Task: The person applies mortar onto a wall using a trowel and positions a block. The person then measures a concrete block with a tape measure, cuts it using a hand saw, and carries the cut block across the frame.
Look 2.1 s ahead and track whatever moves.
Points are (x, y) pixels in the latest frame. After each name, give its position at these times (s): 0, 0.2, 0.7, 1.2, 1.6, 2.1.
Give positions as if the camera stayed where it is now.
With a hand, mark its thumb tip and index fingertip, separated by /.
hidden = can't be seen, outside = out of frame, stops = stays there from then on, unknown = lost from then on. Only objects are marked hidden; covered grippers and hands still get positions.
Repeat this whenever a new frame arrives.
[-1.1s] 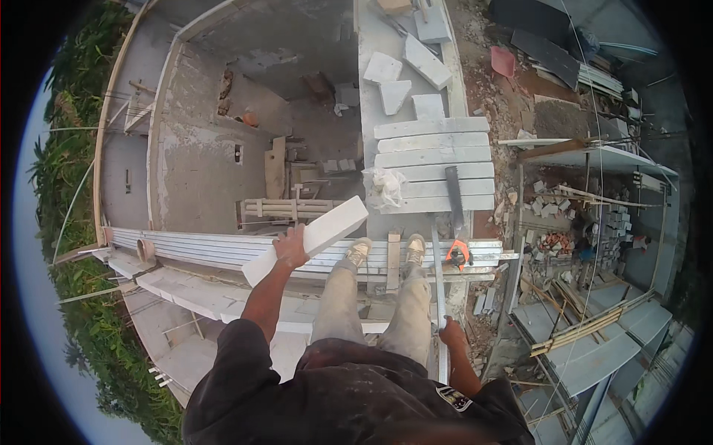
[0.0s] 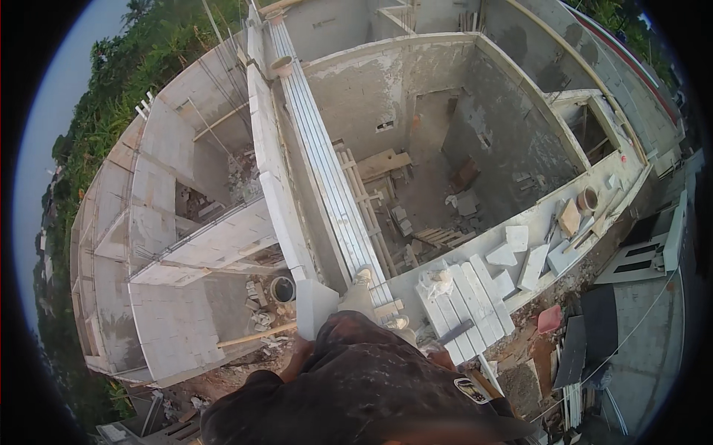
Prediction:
white cut concrete block: (315, 309) (312, 310) (296, 284) (293, 271) (288, 261) (272, 221)
left hand: (321, 335)/(308, 328) (319, 335)/(308, 331) (303, 313)/(277, 309) (299, 296)/(275, 295) (293, 283)/(272, 290) (282, 239)/(260, 248)
right hand: (430, 351)/(433, 347) (441, 348)/(442, 342) (433, 285)/(435, 272) (442, 249)/(442, 239) (440, 216)/(442, 206) (376, 79)/(376, 74)

